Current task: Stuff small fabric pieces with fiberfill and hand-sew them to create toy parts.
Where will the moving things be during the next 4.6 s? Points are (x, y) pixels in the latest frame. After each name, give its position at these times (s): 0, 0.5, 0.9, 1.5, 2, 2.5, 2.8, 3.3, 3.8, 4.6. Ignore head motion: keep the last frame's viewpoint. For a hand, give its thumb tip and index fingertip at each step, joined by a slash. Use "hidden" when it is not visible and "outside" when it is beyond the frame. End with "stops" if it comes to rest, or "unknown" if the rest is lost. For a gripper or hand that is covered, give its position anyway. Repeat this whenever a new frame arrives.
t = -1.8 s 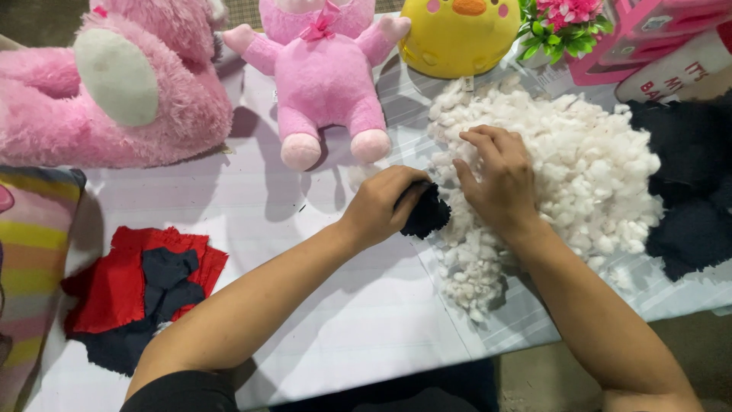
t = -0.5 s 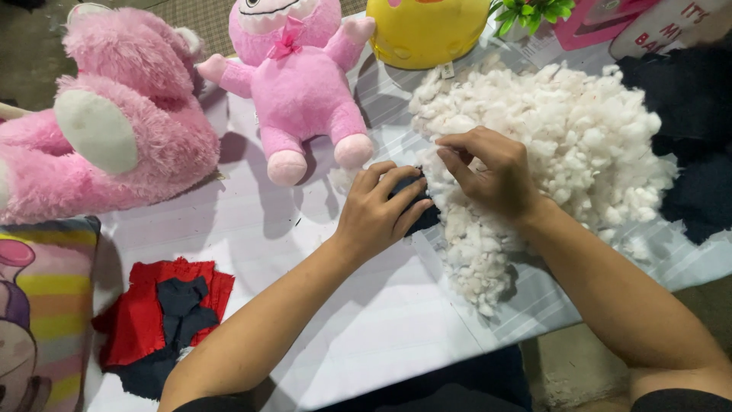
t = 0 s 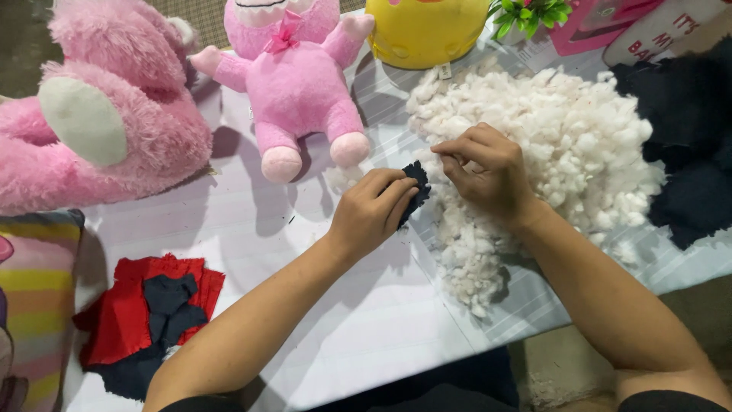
left hand: (413, 188)/(413, 185) (396, 176)/(404, 173) (398, 183)/(409, 179) (399, 181)/(409, 174) (402, 179)/(409, 177) (397, 183)/(412, 176) (417, 201)/(419, 180) (401, 181)/(410, 177) (400, 179)/(407, 174) (407, 186)/(410, 188)
right hand: (444, 146)/(442, 153) (432, 166)/(420, 153) (417, 187)/(405, 168) (429, 160)/(440, 158) (427, 165)/(436, 162) (419, 183)/(410, 177) (421, 182)/(420, 175) (431, 165)/(435, 161) (422, 170)/(421, 167) (413, 181)/(406, 181)

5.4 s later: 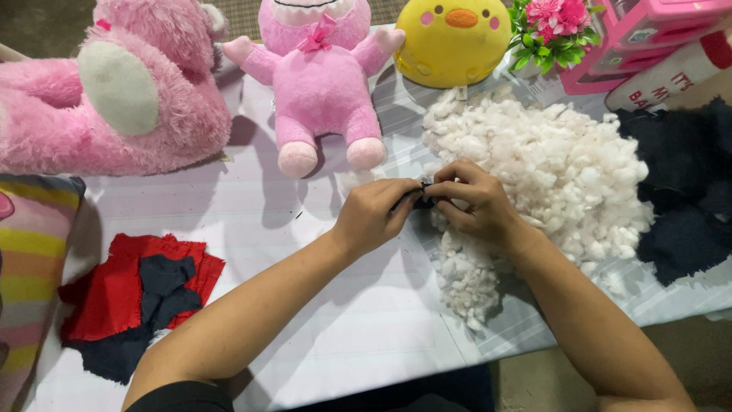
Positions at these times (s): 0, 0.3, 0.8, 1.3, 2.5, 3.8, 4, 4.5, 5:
small dark navy fabric piece: (420, 200) (421, 201) (421, 199) (422, 200) (418, 205) (415, 214) (414, 216) (412, 221) (412, 223)
right hand: (435, 195)/(427, 194) (429, 191)/(427, 190) (425, 187)/(428, 186) (426, 188)/(440, 170) (423, 192)/(419, 185) (433, 199)/(422, 195) (432, 203)/(421, 200) (431, 215)/(422, 212) (423, 209)/(419, 208)

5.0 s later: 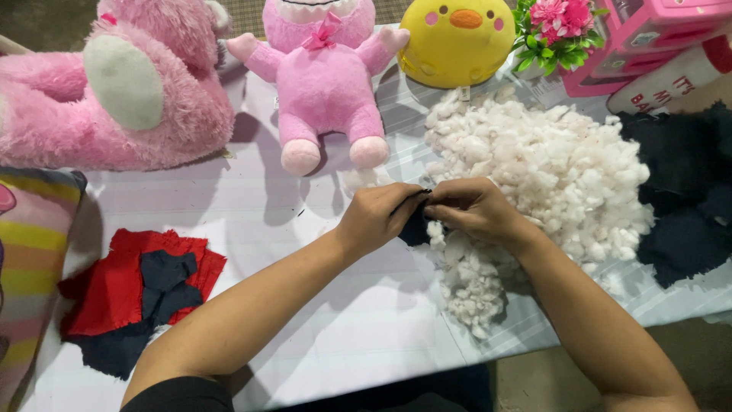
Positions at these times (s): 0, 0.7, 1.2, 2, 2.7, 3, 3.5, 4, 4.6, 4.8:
small dark navy fabric piece: (414, 222) (412, 220) (413, 225) (419, 204) (419, 206) (418, 210) stops
right hand: (425, 209)/(421, 208) (430, 205)/(421, 199) (426, 211)/(426, 207) (436, 188)/(432, 182) (429, 194)/(430, 192) (429, 198)/(427, 190) (424, 212)/(419, 199) (430, 206)/(415, 202) (420, 202)/(417, 195) (420, 214)/(416, 198)

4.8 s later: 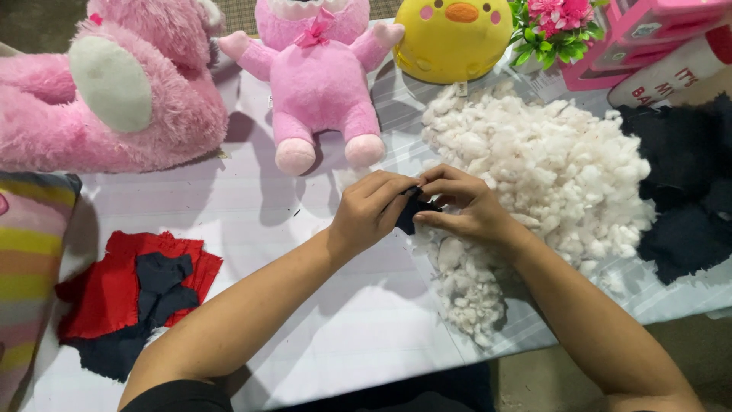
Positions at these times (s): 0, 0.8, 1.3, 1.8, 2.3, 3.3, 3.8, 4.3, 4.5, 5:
small dark navy fabric piece: (412, 212) (411, 196) (414, 196) (416, 196) (419, 206) (417, 213) (420, 214) (416, 217) stops
left hand: (412, 187)/(422, 182) (399, 173)/(410, 169) (389, 167)/(406, 165) (391, 171)/(409, 169) (402, 179)/(418, 180) (411, 185)/(421, 182) stops
right hand: (416, 213)/(412, 197) (427, 194)/(423, 180) (424, 220)/(430, 210) (434, 194)/(433, 187) (430, 185)/(427, 177) (415, 199)/(418, 187) (425, 191)/(424, 188) (424, 203)/(426, 193) (421, 199)/(422, 188) (422, 200)/(413, 191)

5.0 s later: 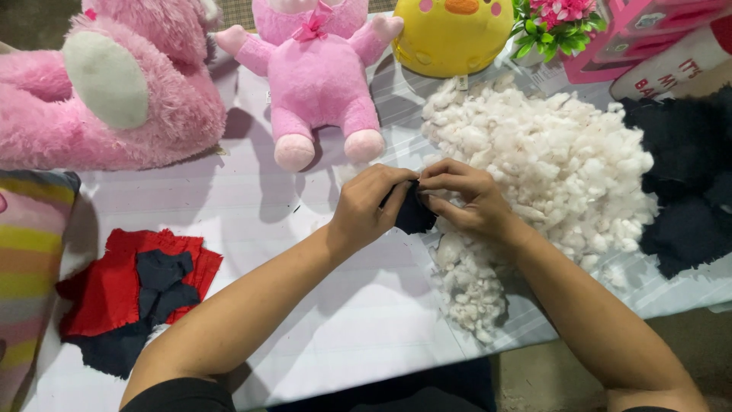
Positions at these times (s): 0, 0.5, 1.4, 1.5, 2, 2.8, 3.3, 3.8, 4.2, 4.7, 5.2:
small dark navy fabric piece: (413, 209) (413, 213) (418, 203) (416, 206) (415, 214) (409, 212) (407, 198) (412, 196) stops
left hand: (409, 177)/(421, 177) (418, 183)/(425, 177) (409, 178)/(420, 173) (407, 178)/(419, 174) (413, 182)/(425, 182) (407, 179)/(421, 177) (419, 183)/(422, 163) (422, 194)/(417, 185) (424, 191)/(425, 185) (426, 191)/(424, 185) (422, 182)/(424, 183)
right hand: (423, 195)/(414, 186) (424, 200)/(416, 196) (432, 179)/(433, 172) (430, 182)/(428, 176) (428, 193)/(423, 187) (413, 206)/(407, 191) (422, 198)/(416, 190) (434, 192)/(429, 178) (442, 185)/(430, 179) (440, 182)/(435, 176) (433, 176)/(437, 175)

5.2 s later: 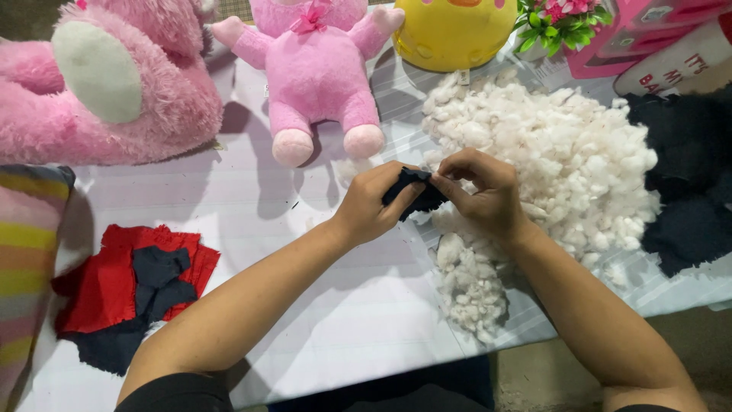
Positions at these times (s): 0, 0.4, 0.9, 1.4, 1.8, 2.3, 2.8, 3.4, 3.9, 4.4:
small dark navy fabric piece: (416, 192) (414, 195) (407, 192) (405, 195) (408, 191) (413, 201) (418, 210) (416, 196) (419, 200) (413, 207)
right hand: (432, 173)/(436, 171) (431, 182)/(430, 174) (430, 186)/(420, 174) (425, 194)/(414, 183) (417, 208)/(414, 187) (425, 195)/(416, 188) (425, 199)/(414, 202) (439, 177)/(425, 174) (432, 181)/(433, 177) (430, 191)/(423, 183)

